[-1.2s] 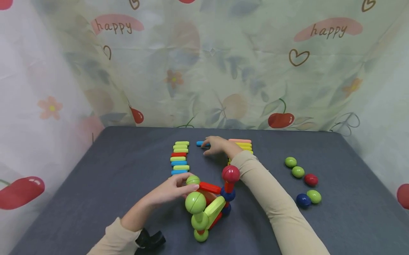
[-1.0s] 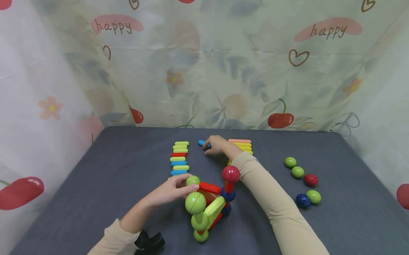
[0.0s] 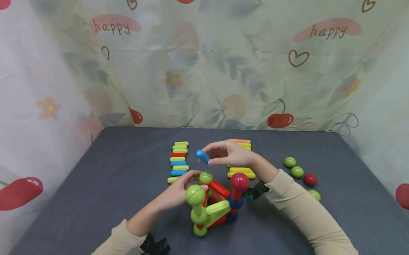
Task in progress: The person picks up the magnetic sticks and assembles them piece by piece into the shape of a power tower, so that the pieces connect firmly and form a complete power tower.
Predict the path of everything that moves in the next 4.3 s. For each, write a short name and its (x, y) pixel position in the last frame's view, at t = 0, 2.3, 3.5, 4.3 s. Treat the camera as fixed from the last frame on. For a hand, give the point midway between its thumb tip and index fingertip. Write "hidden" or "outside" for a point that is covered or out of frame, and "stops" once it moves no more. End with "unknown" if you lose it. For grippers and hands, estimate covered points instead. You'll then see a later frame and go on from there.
short blue magnetic stick: (204, 157) (209, 170) stops
green magnetic ball: (289, 162) (288, 161) (211, 161) (210, 160)
right hand: (204, 158) (280, 157) (212, 159) (237, 165)

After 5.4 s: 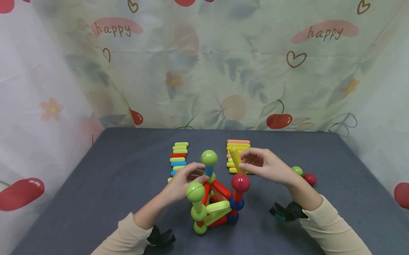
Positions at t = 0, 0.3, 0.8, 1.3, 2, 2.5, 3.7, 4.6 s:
magnetic stick-and-ball tower: (216, 201) (216, 201) (216, 201) (216, 201) (216, 201) (216, 201) (219, 195) (218, 186)
short blue magnetic stick: (209, 171) (209, 171) (209, 171) (209, 171) (209, 171) (209, 171) (202, 169) (200, 169)
green magnetic ball: (209, 159) (209, 159) (209, 158) (209, 158) (209, 159) (210, 158) (202, 156) (200, 156)
long yellow magnetic stick: (237, 160) (231, 166) (228, 176) (226, 178) (224, 181) (224, 182) (220, 171) (218, 163)
long yellow magnetic stick: (240, 171) (240, 171) (240, 171) (240, 171) (240, 171) (240, 171) (248, 153) (239, 170)
right hand: (238, 164) (232, 168) (229, 176) (228, 177) (224, 179) (238, 163) (247, 157) (236, 172)

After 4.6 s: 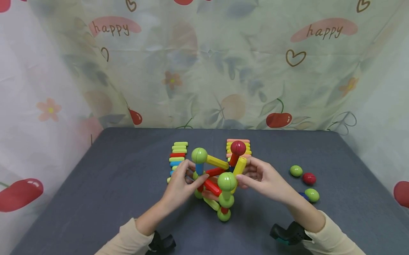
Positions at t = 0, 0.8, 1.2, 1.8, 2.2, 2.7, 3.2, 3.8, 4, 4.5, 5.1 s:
magnetic stick-and-ball tower: (218, 186) (218, 186) (218, 185) (218, 184) (219, 183) (220, 180) stops
short blue magnetic stick: (199, 169) (200, 169) (200, 170) (199, 171) (199, 173) (201, 175) (202, 177) (202, 178) (204, 179) (207, 181) (206, 182)
green magnetic ball: (199, 156) (199, 156) (200, 157) (199, 159) (199, 160) (201, 162) (202, 165) (203, 165) (204, 166) (207, 168) (207, 169)
long yellow magnetic stick: (238, 170) (232, 168) (233, 167) (232, 166) (233, 164) (231, 162) stops
long yellow magnetic stick: (236, 164) (236, 164) (236, 164) (236, 164) (236, 164) (242, 166) (240, 164) (239, 163) (241, 161) (262, 154) (253, 179)
left hand: (202, 174) (202, 174) (203, 174) (204, 178) (203, 180) (207, 178) (210, 178) (210, 179) (209, 181) (211, 185) (207, 191)
right hand: (235, 171) (230, 170) (231, 169) (234, 166) (239, 162) (238, 165) (240, 164) (241, 167) (245, 163) (259, 152) (251, 179)

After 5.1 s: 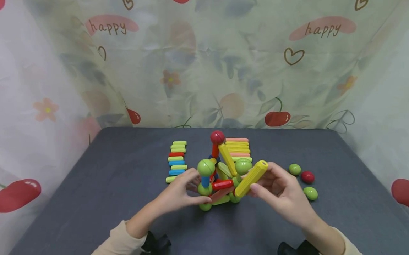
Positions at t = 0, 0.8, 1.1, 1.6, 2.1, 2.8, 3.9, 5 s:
short blue magnetic stick: (205, 181) (210, 187) (210, 187) (210, 187) (210, 187) (210, 187) (221, 193) (226, 193)
green magnetic ball: (206, 168) (211, 173) (211, 173) (210, 173) (210, 174) (210, 174) (221, 180) (228, 180)
long yellow magnetic stick: (213, 161) (208, 164) (209, 164) (208, 164) (209, 164) (208, 164) (209, 174) (210, 177)
long yellow magnetic stick: (228, 160) (224, 158) (224, 158) (223, 157) (223, 157) (223, 157) (218, 159) (217, 161)
long yellow magnetic stick: (251, 178) (228, 180) (228, 178) (229, 177) (228, 176) (228, 176) (232, 166) (232, 165)
left hand: (206, 190) (214, 191) (214, 191) (213, 192) (213, 192) (214, 192) (221, 199) (204, 174)
right hand: (250, 178) (227, 178) (227, 176) (227, 176) (226, 175) (226, 175) (228, 174) (230, 172)

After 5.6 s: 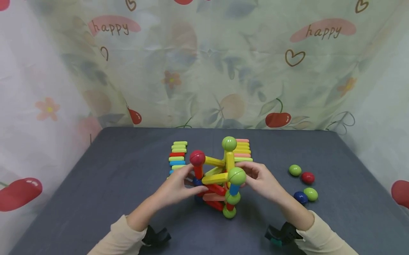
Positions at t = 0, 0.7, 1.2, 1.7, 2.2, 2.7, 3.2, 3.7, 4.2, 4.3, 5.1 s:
magnetic stick-and-ball tower: (218, 183) (202, 194) (199, 196) (199, 196) (199, 195) (205, 194) (207, 192) (208, 192) (208, 192) (207, 192) (201, 197)
short blue magnetic stick: (235, 189) (200, 212) (193, 217) (194, 217) (195, 217) (200, 214) (205, 213) (207, 212) (207, 212) (207, 212) (194, 220)
green magnetic ball: (236, 176) (199, 199) (190, 204) (190, 204) (191, 203) (198, 200) (204, 199) (205, 199) (206, 199) (206, 199) (188, 208)
long yellow magnetic stick: (215, 178) (188, 189) (185, 190) (185, 190) (185, 190) (191, 188) (194, 188) (194, 188) (195, 188) (195, 188) (186, 192)
long yellow magnetic stick: (215, 162) (199, 171) (197, 174) (197, 174) (198, 174) (203, 172) (206, 172) (207, 172) (208, 172) (207, 172) (201, 177)
long yellow magnetic stick: (230, 164) (213, 186) (207, 193) (208, 194) (209, 193) (215, 191) (219, 188) (220, 187) (220, 188) (220, 188) (210, 197)
short lime-green magnetic stick: (179, 167) hidden hidden hidden (192, 159) (206, 141) (209, 155) (209, 160) (208, 162) (208, 162) (203, 167)
left hand: (205, 177) (189, 184) (187, 183) (187, 183) (188, 182) (193, 180) (195, 180) (196, 181) (196, 180) (196, 180) (190, 184)
right hand: (232, 170) (217, 161) (189, 163) (188, 166) (199, 158) (211, 142) (214, 157) (214, 162) (214, 162) (213, 163) (202, 148)

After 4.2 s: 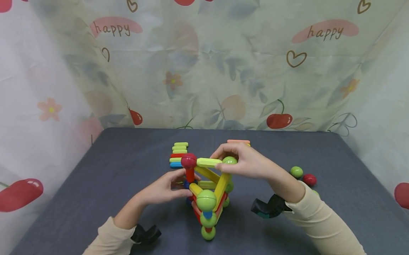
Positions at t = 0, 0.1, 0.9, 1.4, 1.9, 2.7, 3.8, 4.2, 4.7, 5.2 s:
magnetic stick-and-ball tower: (208, 193) (208, 193) (201, 198) (201, 199) (201, 199) (201, 199) (208, 188) (212, 183) (216, 183) (216, 183)
short blue magnetic stick: (208, 214) (208, 214) (194, 222) (192, 223) (193, 223) (193, 223) (225, 202) (235, 186) (238, 184) (239, 183)
green magnetic ball: (206, 200) (206, 200) (189, 210) (187, 211) (186, 211) (186, 211) (227, 190) (238, 175) (242, 173) (243, 172)
long yellow magnetic stick: (196, 189) (195, 189) (187, 193) (186, 194) (186, 194) (186, 194) (205, 192) (216, 186) (220, 185) (221, 185)
long yellow magnetic stick: (208, 174) (208, 174) (202, 178) (202, 180) (202, 180) (202, 180) (203, 171) (205, 169) stops
long yellow magnetic stick: (221, 189) (221, 189) (211, 198) (210, 201) (209, 201) (209, 201) (220, 171) (220, 165) stops
short lime-green magnetic stick: (209, 163) (209, 163) (203, 169) (203, 170) (203, 170) (203, 170) (202, 159) stops
short blue magnetic stick: (177, 164) (177, 164) (177, 164) (177, 164) (177, 164) (174, 166) (236, 134) (237, 150) (229, 152) (225, 152)
left hand: (197, 182) (196, 182) (191, 185) (189, 187) (189, 186) (190, 186) (198, 190) (208, 185) (211, 186) (212, 185)
right hand: (215, 163) (214, 164) (203, 149) (185, 162) (185, 163) (185, 164) (237, 138) (238, 153) (232, 155) (231, 152)

